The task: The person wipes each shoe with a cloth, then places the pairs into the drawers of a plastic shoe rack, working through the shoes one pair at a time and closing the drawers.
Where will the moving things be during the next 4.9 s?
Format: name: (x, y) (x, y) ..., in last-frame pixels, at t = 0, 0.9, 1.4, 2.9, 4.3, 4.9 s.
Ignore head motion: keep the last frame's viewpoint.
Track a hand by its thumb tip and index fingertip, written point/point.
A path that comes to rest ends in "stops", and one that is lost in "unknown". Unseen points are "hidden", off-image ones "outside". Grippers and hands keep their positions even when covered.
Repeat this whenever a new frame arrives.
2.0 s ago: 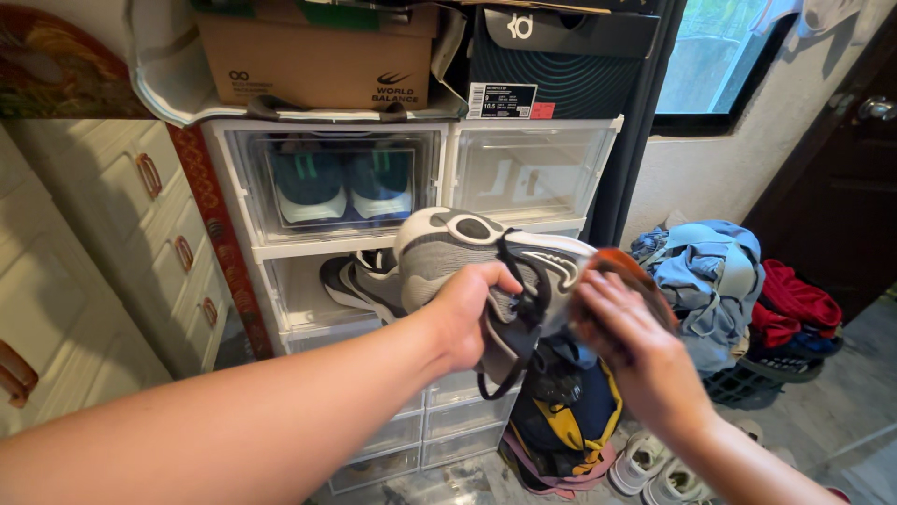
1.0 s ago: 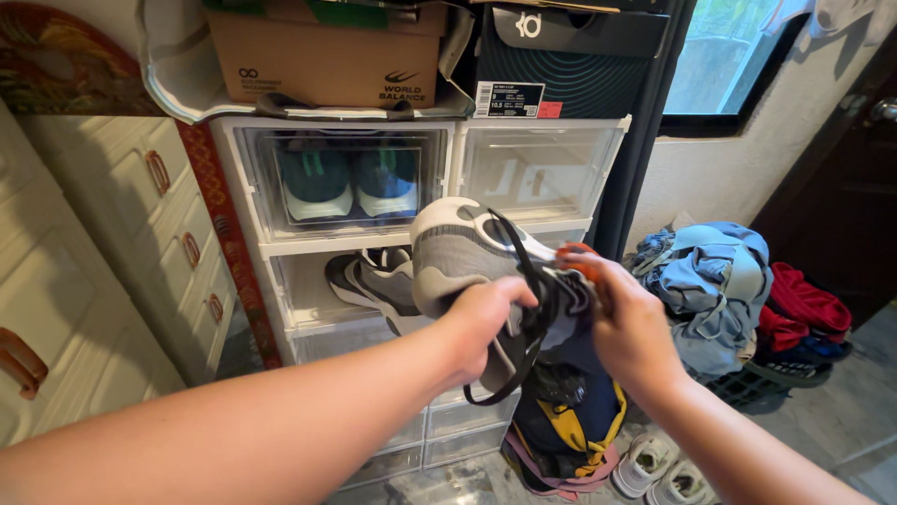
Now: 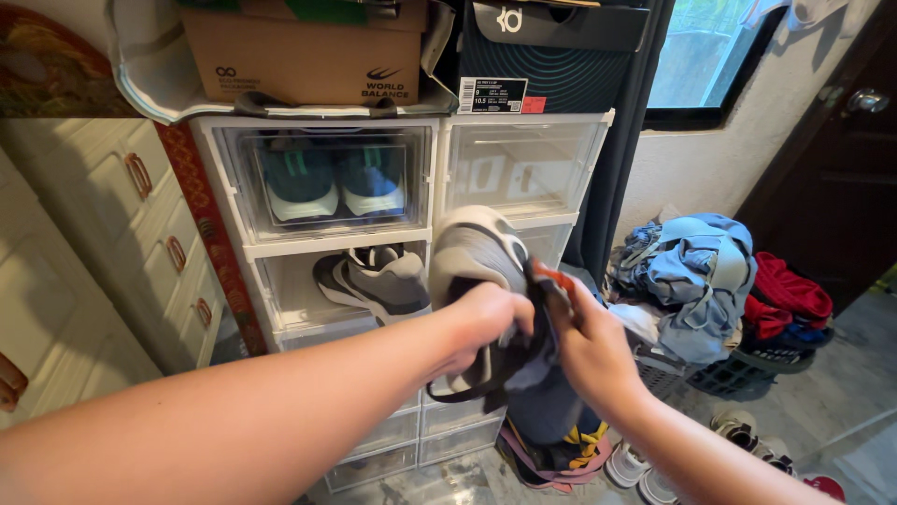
gray, black and white sneaker: (491, 278) (534, 391) (523, 375) (425, 389) (301, 378) (334, 363)
gray, black and white sneaker: (373, 282) (373, 282) (373, 282) (373, 282) (378, 284) (414, 316)
gray and orange cloth: (549, 358) (559, 272) (563, 263) (546, 358) (441, 314) (485, 339)
left hand: (532, 323)/(528, 329) (521, 235)/(578, 283) (520, 244)/(554, 289) (477, 381)/(457, 352) (281, 458)/(288, 376) (319, 419)/(326, 349)
right hand: (551, 295)/(543, 268) (560, 300)/(546, 259) (563, 265)/(548, 243) (494, 301)/(484, 318) (409, 309)/(415, 270) (449, 327)/(465, 295)

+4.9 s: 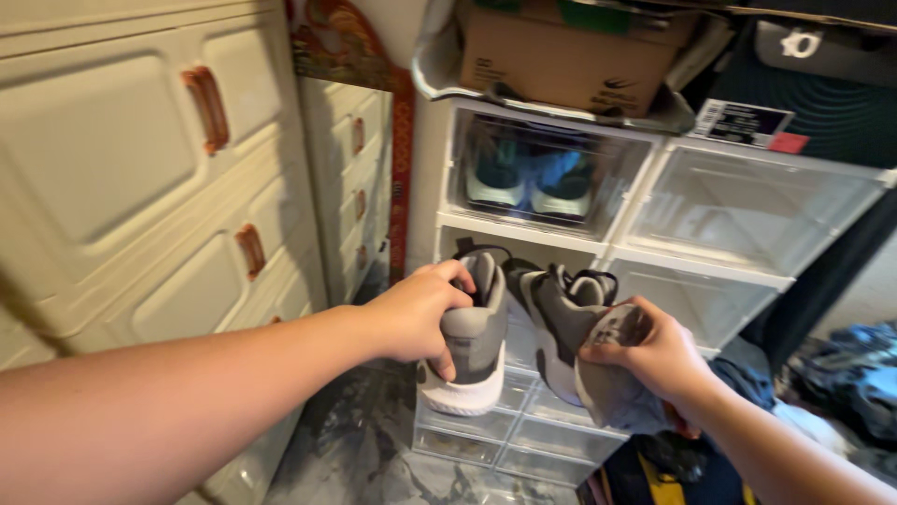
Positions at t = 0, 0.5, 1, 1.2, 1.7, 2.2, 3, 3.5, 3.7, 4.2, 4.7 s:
gray, black and white sneaker: (471, 337) (493, 305) (502, 274) (497, 264) (497, 270) (490, 263) (483, 252) (479, 255) stops
gray, black and white sneaker: (563, 323) (583, 338) (608, 361) (615, 364) (625, 374) (628, 371) (618, 366) (591, 346) (589, 344) (592, 348) (634, 377)
gray and orange cloth: (619, 376) (649, 402) (680, 444) (686, 451) (701, 469) (706, 472) (716, 471) (681, 432) (680, 432) (688, 442) (735, 485)
left hand: (445, 379)/(467, 322) (465, 357)/(486, 300) (488, 316)/(491, 264) (512, 273)/(477, 279) (485, 256)/(492, 293) (482, 245)/(477, 281) (480, 241)/(479, 274) (470, 254)/(472, 278) (464, 257)/(467, 283) (471, 289)/(467, 296) (474, 253)/(471, 273)
right hand: (585, 348)/(610, 323) (612, 377)/(639, 354) (646, 427)/(677, 388) (650, 432)/(682, 393) (667, 446)/(702, 409) (669, 450)/(704, 418) (676, 450)/(701, 411) (646, 422)/(678, 383) (646, 422)/(679, 383) (652, 429)/(683, 389) (693, 464)/(723, 427)

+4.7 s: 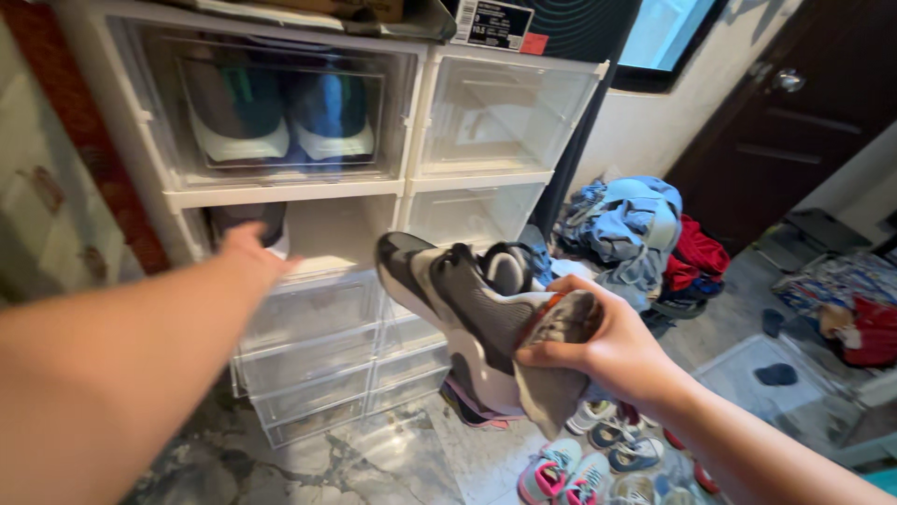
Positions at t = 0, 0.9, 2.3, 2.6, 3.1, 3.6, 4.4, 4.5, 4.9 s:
gray, black and white sneaker: (469, 311) (493, 302) (520, 303) (515, 298) (498, 307) (492, 287) (490, 289) (488, 289) (488, 300)
gray and orange cloth: (558, 358) (605, 352) (573, 301) (588, 319) (595, 250) (590, 298) (609, 281) (604, 255) (601, 258)
left hand: (260, 216)/(266, 240) (478, 275)/(478, 259) (564, 207)/(578, 262) (520, 230)/(541, 256) (523, 236)/(539, 255) (504, 204)/(516, 229) (496, 214)/(505, 230) (499, 213)/(507, 232) (512, 218)/(519, 247)
right hand: (529, 357)/(540, 315) (564, 309)/(571, 287) (555, 295)/(572, 259) (574, 301)/(579, 280) (595, 269)/(567, 228) (571, 334)/(557, 288) (585, 317)/(576, 272) (600, 286)/(591, 243) (594, 285)/(579, 250)

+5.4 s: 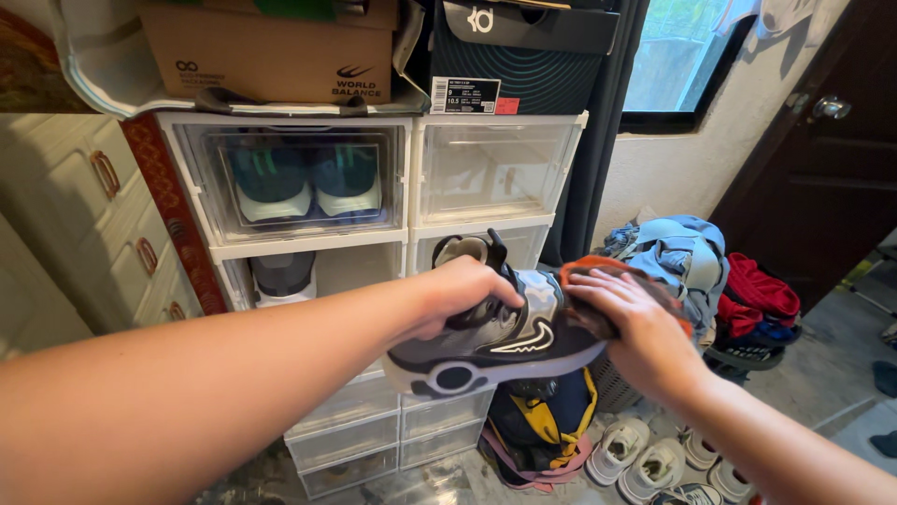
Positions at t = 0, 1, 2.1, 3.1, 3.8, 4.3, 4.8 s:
gray, black and white sneaker: (498, 330) (499, 278) (476, 280) (508, 300) (516, 305) (525, 311) (544, 309)
gray and orange cloth: (612, 292) (586, 305) (535, 285) (602, 267) (571, 285) (603, 348) (645, 312)
left hand: (519, 298)/(516, 302) (540, 311)/(537, 304) (500, 398)/(480, 356) (518, 270)/(501, 309) (483, 194)/(526, 232) (532, 256)/(535, 264) (543, 250)/(545, 258)
right hand: (602, 319)/(577, 286) (568, 339)/(552, 289) (529, 263)/(521, 259) (603, 277)/(597, 255) (570, 311)/(566, 279) (588, 394)/(571, 341) (620, 348)/(607, 296)

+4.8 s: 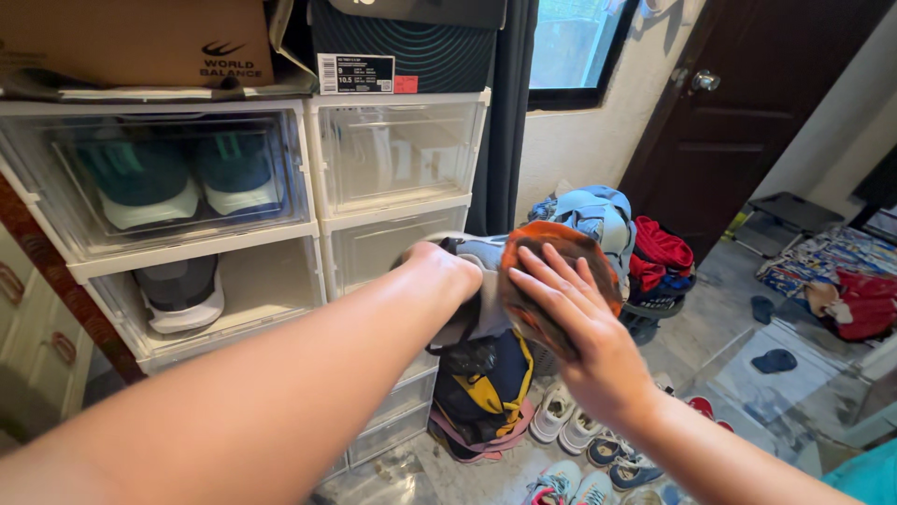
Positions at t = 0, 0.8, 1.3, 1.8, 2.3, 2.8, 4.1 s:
gray, black and white sneaker: (474, 288) (504, 276) (490, 284) (435, 324) (401, 302) (352, 324) (320, 364)
gray and orange cloth: (558, 281) (567, 283) (510, 343) (568, 318) (485, 256) (379, 275) (379, 373)
left hand: (467, 230)/(470, 237) (473, 232)/(476, 238) (463, 252)/(465, 258) (460, 295)/(453, 292) (406, 374)/(415, 349) (374, 407)/(387, 382) (323, 330)/(337, 326)
right hand: (539, 318)/(523, 269) (554, 285)/(558, 252) (548, 302)/(523, 301) (584, 279)/(560, 282) (499, 254)/(474, 230) (371, 277)/(380, 274) (350, 372)/(321, 339)

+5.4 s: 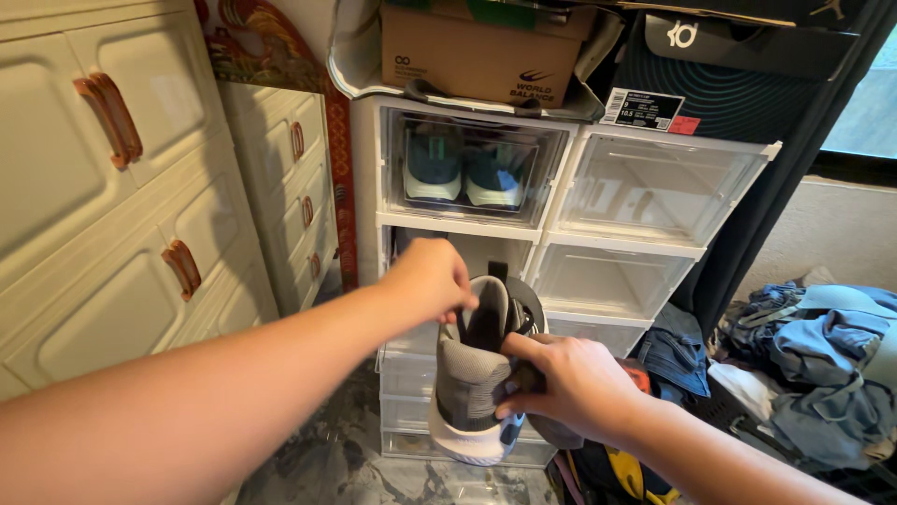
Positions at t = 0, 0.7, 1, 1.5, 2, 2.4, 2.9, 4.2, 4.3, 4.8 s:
gray, black and white sneaker: (482, 365) (488, 349) (481, 356) (485, 363) (489, 367) (484, 359) (487, 356) (471, 368) (470, 370) (460, 371)
left hand: (469, 307)/(460, 306) (467, 280)/(473, 264) (470, 279)/(478, 261) (471, 283)/(485, 271) (471, 323)/(476, 305) (515, 321)/(537, 278) (521, 298)/(538, 295) (506, 316)/(508, 299) (501, 322)/(499, 296) (443, 322)/(425, 308)
right hand: (501, 414)/(503, 354) (506, 398)/(517, 342) (498, 395)/(517, 345) (502, 404)/(527, 366) (505, 414)/(521, 372) (509, 405)/(525, 363) (513, 401)/(529, 364) (499, 404)/(521, 372) (497, 406)/(518, 373) (488, 409)/(499, 376)

